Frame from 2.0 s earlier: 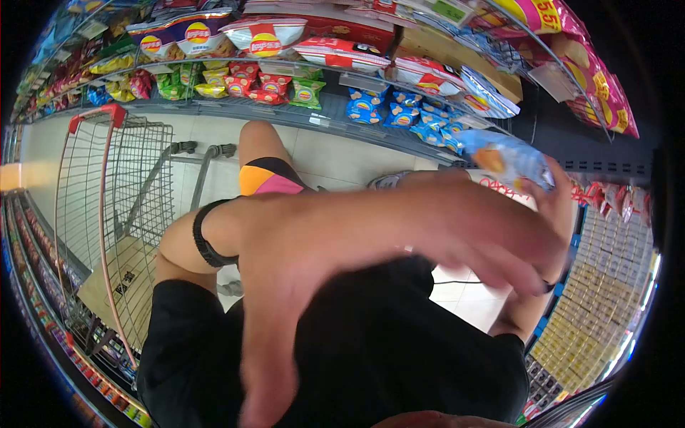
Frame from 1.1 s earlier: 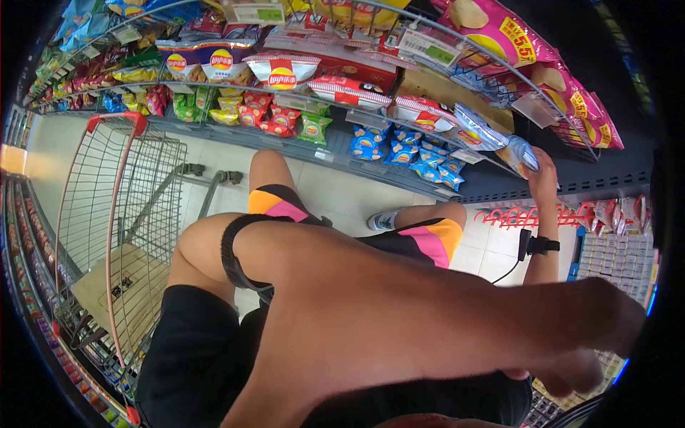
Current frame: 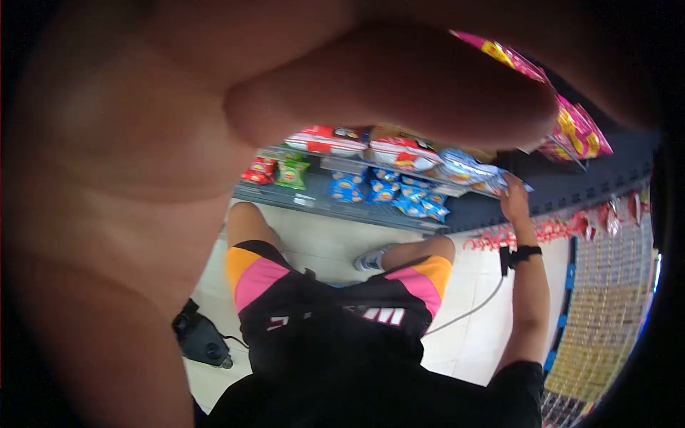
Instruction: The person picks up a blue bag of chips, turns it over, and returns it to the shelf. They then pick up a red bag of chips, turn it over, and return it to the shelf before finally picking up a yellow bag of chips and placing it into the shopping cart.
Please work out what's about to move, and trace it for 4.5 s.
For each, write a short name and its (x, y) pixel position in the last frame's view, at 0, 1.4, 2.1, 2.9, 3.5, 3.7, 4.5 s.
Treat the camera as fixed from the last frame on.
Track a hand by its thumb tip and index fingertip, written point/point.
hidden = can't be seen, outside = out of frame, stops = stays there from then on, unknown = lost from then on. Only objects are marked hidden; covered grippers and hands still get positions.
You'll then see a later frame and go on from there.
wire shopping cart with red trim: (101, 291) (101, 291) (84, 300) (82, 287) (58, 290) (56, 280) (42, 269)
right hand: (504, 191)/(505, 173) (293, 271)/(287, 269) (165, 253)/(161, 251) (204, 223)/(206, 222) (158, 203)/(163, 202) (127, 251)/(128, 247) (133, 344)/(137, 338)

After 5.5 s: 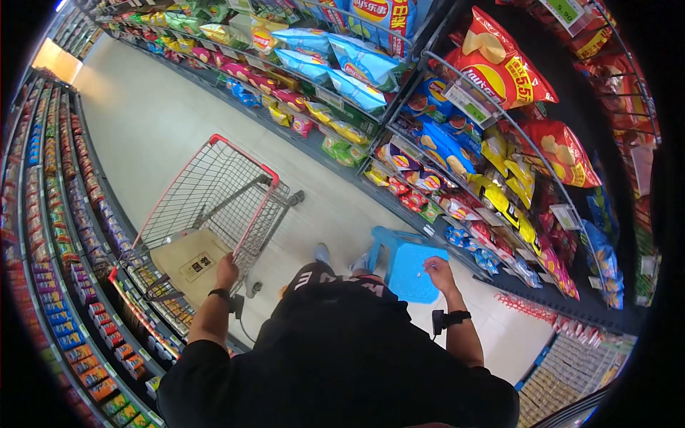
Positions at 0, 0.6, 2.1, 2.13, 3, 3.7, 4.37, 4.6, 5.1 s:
wire shopping cart with red trim: (200, 227) (186, 216) (163, 199) (163, 199) (140, 171) (142, 160) (148, 142) (148, 140) (149, 129)
left hand: (232, 263)/(235, 254) (218, 230)/(218, 230) (184, 208)/(185, 210) (184, 208)/(184, 209) (154, 150)/(155, 146) (155, 139)/(157, 133) (166, 123)/(168, 129) (168, 121)/(170, 127) (165, 121)/(167, 116)
right hand: (426, 266)/(425, 264) (384, 253)/(383, 251) (336, 233)/(334, 231) (334, 231)/(333, 229) (253, 183)/(256, 182) (240, 185)/(243, 185) (247, 187)/(248, 186) (247, 193)/(248, 192) (255, 202)/(257, 203)

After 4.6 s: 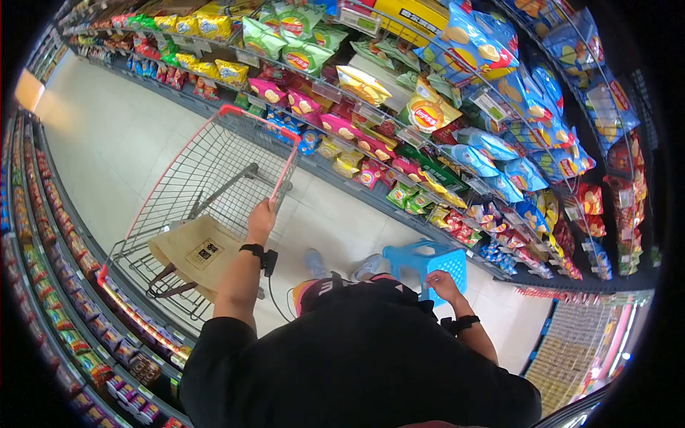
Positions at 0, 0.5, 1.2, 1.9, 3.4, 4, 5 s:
wire shopping cart with red trim: (205, 214) (213, 202) (216, 194) stops
yellow Lay's chip bag: (363, 86) (363, 86) (363, 86) (363, 86) (435, 161) (443, 193) (458, 188)
left hand: (274, 200)/(271, 206) (286, 208)/(280, 196) unknown
right hand: (429, 281)/(427, 279) (428, 284)/(426, 283) (432, 280)/(429, 279) (453, 264)/(449, 263) (445, 186)/(451, 154) (465, 200)/(458, 185) (469, 199)/(466, 189)

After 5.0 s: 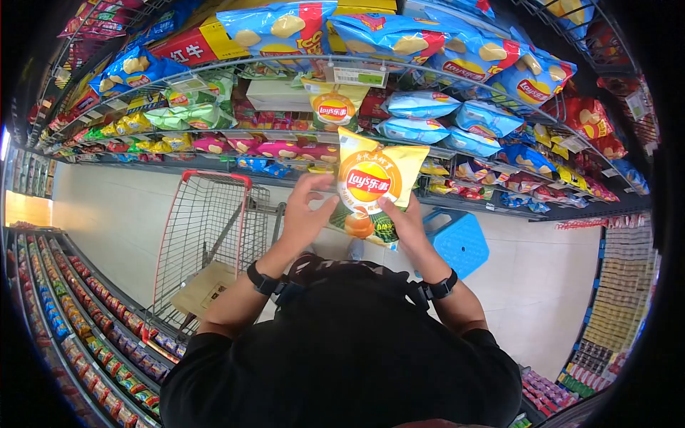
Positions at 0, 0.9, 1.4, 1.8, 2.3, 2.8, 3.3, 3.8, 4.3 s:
yellow Lay's chip bag: (371, 188) (375, 198) (371, 196) (371, 196) (373, 190) (336, 178) (323, 202) (265, 195) (212, 188)
left hand: (336, 199)/(328, 175) (432, 302)/(502, 212) (304, 378)/(325, 271) (379, 342)/(444, 204) (345, 251)/(343, 90) (343, 209)/(319, 162) (313, 224)/(310, 192) (258, 224)/(250, 188) (192, 190)/(199, 179)
right hand: (380, 201)/(383, 185) (383, 213)/(385, 197) (381, 210)/(381, 195) (380, 210)/(382, 192) (382, 206)/(385, 188) (353, 223)/(360, 174) (337, 214)/(336, 188) (266, 194)/(273, 164) (212, 193)/(222, 181)

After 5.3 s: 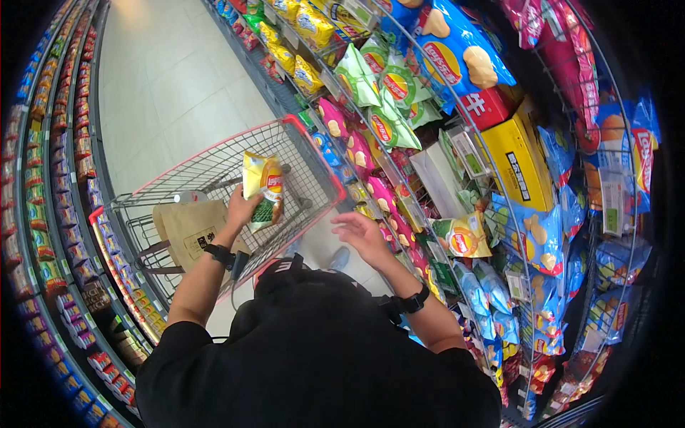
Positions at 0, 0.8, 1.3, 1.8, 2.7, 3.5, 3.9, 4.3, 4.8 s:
yellow Lay's chip bag: (462, 236) (462, 236) (462, 236) (462, 236) (462, 236) (464, 236) (455, 236) (449, 233) (434, 236)
left hand: (260, 196)/(252, 185) (273, 319)/(272, 317) (281, 320)/(280, 317) (282, 318)/(282, 316) (283, 316)/(284, 314) (269, 285)/(272, 279) (338, 249)/(341, 242) (411, 261)/(418, 255) (405, 257)/(417, 219)
right hand: (339, 236)/(336, 219) (348, 241)/(344, 236) (350, 240)/(346, 234) (348, 239)/(345, 234) (350, 239)/(346, 233) (446, 244)/(467, 231) (473, 256)/(487, 251) (479, 257)/(483, 252) (462, 269)/(464, 267)

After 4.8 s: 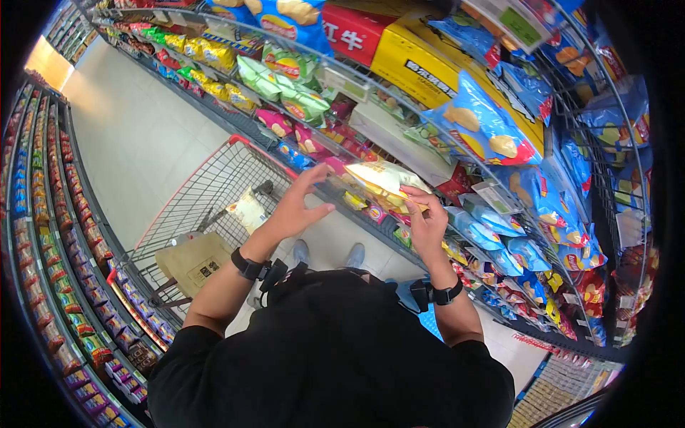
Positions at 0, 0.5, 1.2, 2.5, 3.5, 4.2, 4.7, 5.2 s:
yellow Lay's chip bag: (385, 184) (284, 236) (275, 217) (312, 196) (346, 195) (322, 180) (310, 178) (224, 182)
left hand: (331, 211)/(327, 169) (280, 236)/(283, 208) (270, 216)/(269, 187) (316, 205)/(307, 175) (335, 212)/(332, 174) (308, 185)/(310, 173) (292, 190)/(289, 170) (228, 191)/(223, 182)
right hand: (408, 202)/(410, 200) (323, 207)/(327, 199) (296, 209)/(301, 193) (335, 234)/(338, 198) (362, 198)/(364, 180) (341, 182)/(328, 183) (322, 184)/(321, 177) (245, 212)/(243, 181)

